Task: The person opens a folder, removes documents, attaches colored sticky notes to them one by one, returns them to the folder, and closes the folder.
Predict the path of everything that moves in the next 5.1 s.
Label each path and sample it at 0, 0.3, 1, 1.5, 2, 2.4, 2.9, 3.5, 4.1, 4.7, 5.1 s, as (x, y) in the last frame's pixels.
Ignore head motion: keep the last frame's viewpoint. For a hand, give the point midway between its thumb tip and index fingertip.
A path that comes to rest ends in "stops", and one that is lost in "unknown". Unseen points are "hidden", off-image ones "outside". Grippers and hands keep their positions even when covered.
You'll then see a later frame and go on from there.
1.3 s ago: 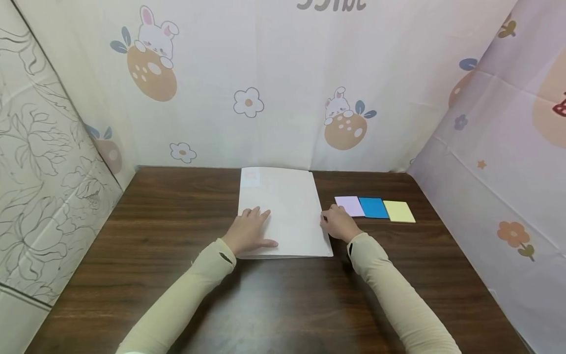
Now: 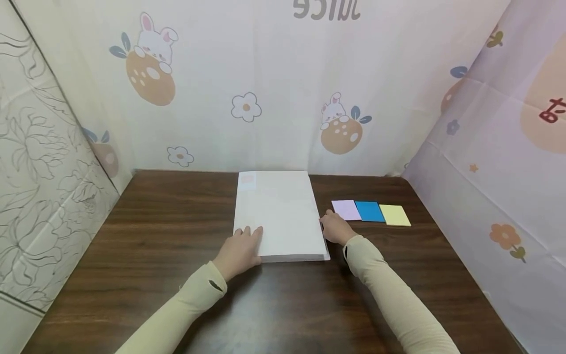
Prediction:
white folder: (279, 213) (278, 209) (265, 213) (248, 213) (240, 213) (239, 213) (239, 217) stops
left hand: (268, 245) (261, 243) (247, 235) (234, 239) (193, 213) (156, 201) (150, 224) (182, 238) (189, 240) (199, 214) (220, 208)
right hand: (330, 228) (329, 230) (321, 225) (312, 229) stops

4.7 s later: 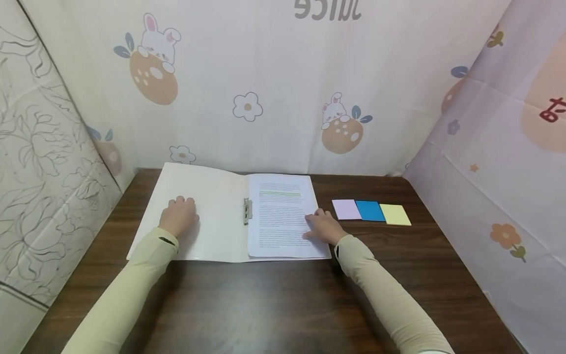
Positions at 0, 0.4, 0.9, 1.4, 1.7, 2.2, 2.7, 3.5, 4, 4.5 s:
left hand: (201, 212) (222, 206) (236, 209) (243, 211) (248, 213) (253, 214) (254, 215) (251, 215) stops

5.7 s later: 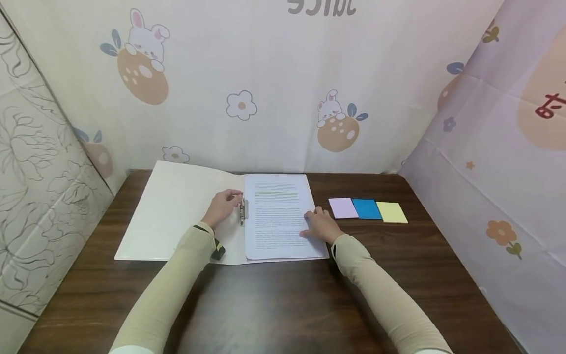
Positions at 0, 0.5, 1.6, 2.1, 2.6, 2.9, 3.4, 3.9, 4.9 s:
left hand: (249, 195) (249, 196) (253, 221) (259, 222) (262, 224) (261, 223) (246, 210) (213, 200) (156, 210)
right hand: (311, 227) (311, 226) (313, 221) (325, 212) (328, 213) (323, 219) stops

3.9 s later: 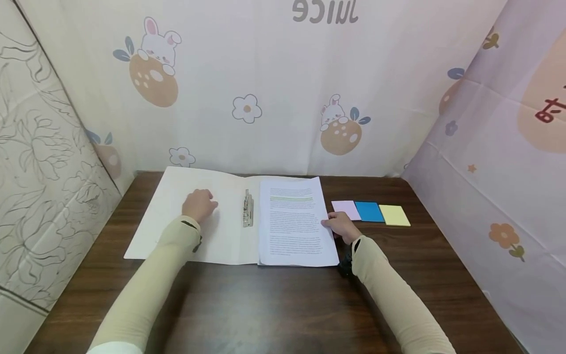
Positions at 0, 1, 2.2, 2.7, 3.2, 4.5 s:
white folder: (236, 218) (235, 217) (207, 217) (193, 217) (175, 220) (171, 218)
left hand: (218, 201) (163, 211) (128, 191) (111, 188) (91, 183) (89, 184)

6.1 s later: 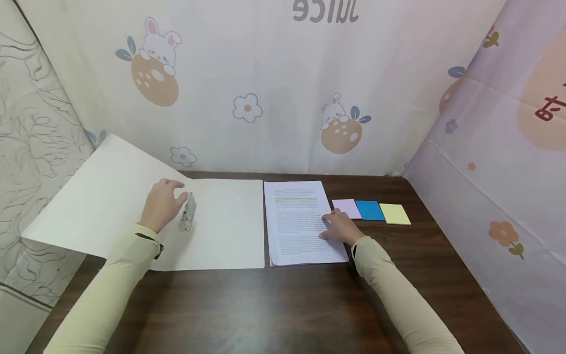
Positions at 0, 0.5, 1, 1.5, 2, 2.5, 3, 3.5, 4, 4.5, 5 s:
left hand: (189, 189) (213, 194) (240, 205) (258, 213) (272, 222) (278, 227) stops
right hand: (330, 228) (330, 228) (330, 227) (328, 231) (327, 232) (327, 232) (332, 226) (344, 219) (354, 214) stops

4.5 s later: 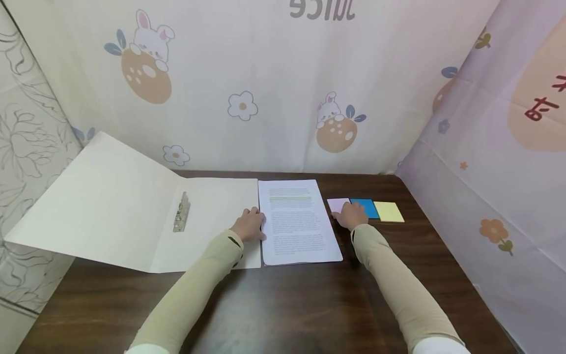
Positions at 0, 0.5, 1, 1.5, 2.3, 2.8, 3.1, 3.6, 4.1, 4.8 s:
pink sticky note pad: (338, 206) (338, 206) (340, 209) (340, 211) (341, 210) (339, 204) (330, 205) (320, 206) (311, 209) (297, 211)
left hand: (273, 230) (273, 230) (273, 229) (274, 230) (273, 228) (273, 229) (274, 228) (275, 224) (278, 218) (285, 209)
right hand: (348, 215) (349, 214) (352, 217) (354, 217) (359, 208) (358, 203) (349, 203) (339, 204) (329, 206) (316, 210)

